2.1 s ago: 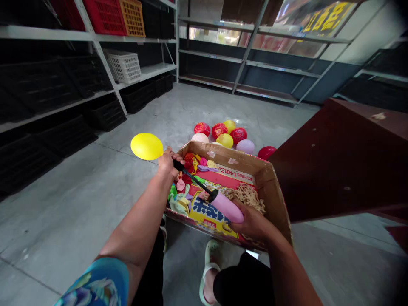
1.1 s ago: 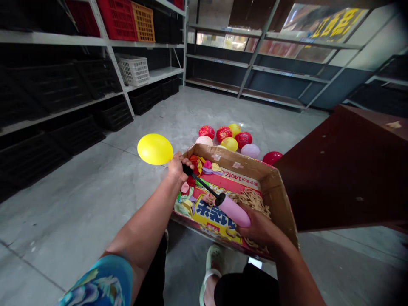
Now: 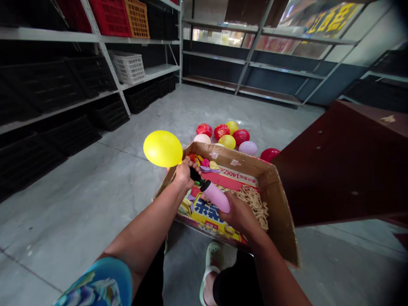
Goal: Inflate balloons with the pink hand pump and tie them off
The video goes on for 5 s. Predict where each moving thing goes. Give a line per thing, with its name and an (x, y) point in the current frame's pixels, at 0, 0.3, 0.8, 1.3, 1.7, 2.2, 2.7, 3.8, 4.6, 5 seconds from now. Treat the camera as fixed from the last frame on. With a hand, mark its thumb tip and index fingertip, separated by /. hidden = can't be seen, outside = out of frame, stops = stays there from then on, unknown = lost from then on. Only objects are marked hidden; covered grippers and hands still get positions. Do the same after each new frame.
yellow balloon: (163, 149) (158, 140) (158, 142) (144, 135) (155, 139) (143, 137) (164, 142) (171, 141) (168, 141) (134, 132)
left hand: (191, 157)/(190, 162) (190, 159)/(187, 152) (189, 163)/(187, 160) (178, 155)/(173, 155) (186, 160)/(180, 161) (181, 156)/(175, 156) (193, 165)/(188, 164) (196, 165)/(190, 165) (196, 166)/(191, 166) (176, 155)/(171, 154)
right hand: (222, 211)/(223, 201) (226, 214)/(225, 203) (225, 212)/(224, 199) (230, 216)/(226, 205) (227, 215)/(226, 203) (229, 218)/(226, 207) (220, 214)/(220, 202) (223, 213)/(221, 202) (221, 214)/(220, 203) (232, 219)/(227, 210)

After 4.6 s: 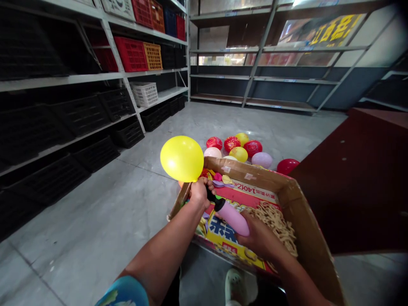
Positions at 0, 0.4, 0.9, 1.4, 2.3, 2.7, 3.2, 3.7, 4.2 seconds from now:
yellow balloon: (182, 158) (152, 151) (181, 157) (156, 154) (157, 153) (180, 155) (158, 153) (187, 155) (188, 151)
left hand: (209, 182)/(204, 182) (189, 171)/(185, 171) (209, 182)/(203, 182) (191, 172)/(186, 171) (193, 173)/(189, 172) (210, 181)/(205, 181) (193, 173)/(189, 173) (216, 186)/(212, 186) (213, 184)/(210, 184)
right hand: (240, 235)/(237, 222) (252, 242)/(245, 230) (240, 236)/(236, 224) unknown

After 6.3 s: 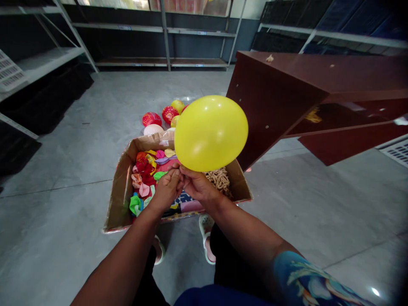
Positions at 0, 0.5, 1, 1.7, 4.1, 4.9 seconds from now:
yellow balloon: (211, 133) (189, 142) (110, 133) (131, 127) (182, 165) (178, 139)
tan rubber band: hidden hidden hidden hidden (144, 165) (156, 166)
left hand: (181, 170)/(180, 181) (182, 177)/(181, 184) (143, 154)/(144, 158) (140, 154)/(141, 160) (169, 168)/(164, 173) (158, 164)/(152, 169)
right hand: (179, 167)/(178, 166) (173, 171)/(174, 181) (208, 164)/(210, 165) (208, 167)/(210, 167) (138, 139)/(134, 154) (151, 174)/(155, 174)

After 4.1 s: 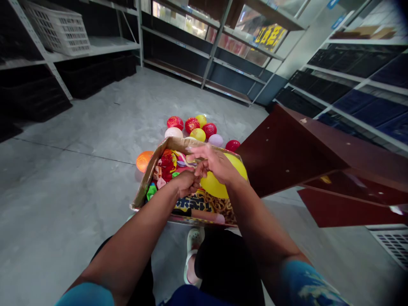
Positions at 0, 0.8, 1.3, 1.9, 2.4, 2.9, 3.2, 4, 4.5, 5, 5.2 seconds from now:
yellow balloon: (224, 176) (222, 154) (197, 154) (194, 153) (196, 145) (197, 146) (198, 138) (199, 141) (201, 140) (191, 152) (190, 156)
tan rubber band: (199, 165) (194, 167) (193, 172) (195, 170) (199, 168) (200, 167) (196, 167) (197, 166) (202, 166) (209, 166) (209, 167)
left hand: (204, 174)/(200, 176) (197, 167)/(192, 169) (186, 163)/(187, 171) (193, 168)/(192, 173) (196, 166)/(196, 172) (200, 164)/(202, 171) (194, 166)/(196, 172) (195, 164)/(196, 172) (197, 164)/(198, 171) (208, 174)/(204, 184) (208, 175)/(205, 185)
right hand: (206, 145)/(192, 153) (188, 173)/(187, 174) (196, 175)/(195, 178) (195, 169)/(198, 171) (200, 168)/(203, 173) (203, 166)/(205, 170) (200, 168)/(198, 171) (199, 167)/(198, 165) (205, 163)/(205, 166) (212, 160)/(211, 162) (212, 160)/(211, 162)

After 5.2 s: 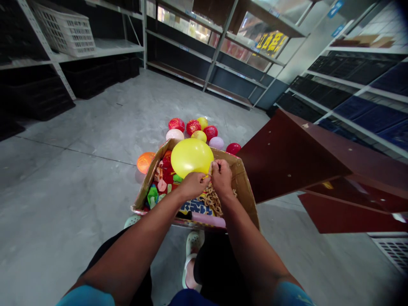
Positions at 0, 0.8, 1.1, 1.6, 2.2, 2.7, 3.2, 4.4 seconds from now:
yellow balloon: (192, 158) (200, 141) (200, 140) (208, 143) stops
pink hand pump: (196, 218) (196, 218) (196, 218) (196, 218) (196, 218) (196, 218) hidden (200, 193)
pale green balloon: hidden hidden hidden hidden (167, 191) (188, 162) (163, 150) (151, 154)
left hand: (210, 178)/(206, 188) (204, 182)/(204, 183) (190, 170)/(189, 175) (158, 145)/(158, 142) (166, 148)/(165, 146) (185, 155)/(196, 165) (177, 147)/(180, 148) (167, 146)/(167, 147)
right hand: (214, 163)/(213, 165) (203, 171)/(202, 175) (212, 160)/(211, 164) (217, 147)/(217, 152) (172, 182)/(175, 185) (193, 164)/(191, 164) unknown

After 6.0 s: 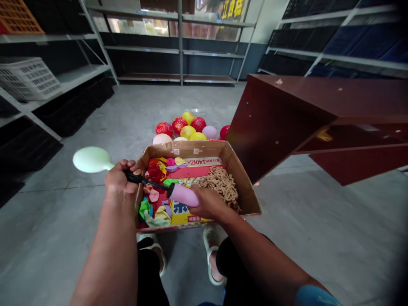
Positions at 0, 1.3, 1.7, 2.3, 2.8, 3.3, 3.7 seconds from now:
pink hand pump: (171, 190) (187, 181) (184, 185) (179, 185) (185, 185) (181, 186) (186, 186)
pale green balloon: (92, 160) (145, 149) (110, 142) (66, 137) (111, 148) (41, 152) (126, 148)
left hand: (132, 165)/(124, 165) (167, 154)/(162, 157) (137, 151)/(128, 159) (135, 155)/(123, 161) (160, 160)/(152, 167) (123, 154)/(113, 163) (166, 162)/(159, 167)
right hand: (191, 208)/(190, 193) (202, 201)/(203, 187) (205, 203)/(204, 189) (203, 203)/(200, 191) (201, 201)/(199, 188) (209, 203)/(205, 192) (201, 202)/(200, 190)

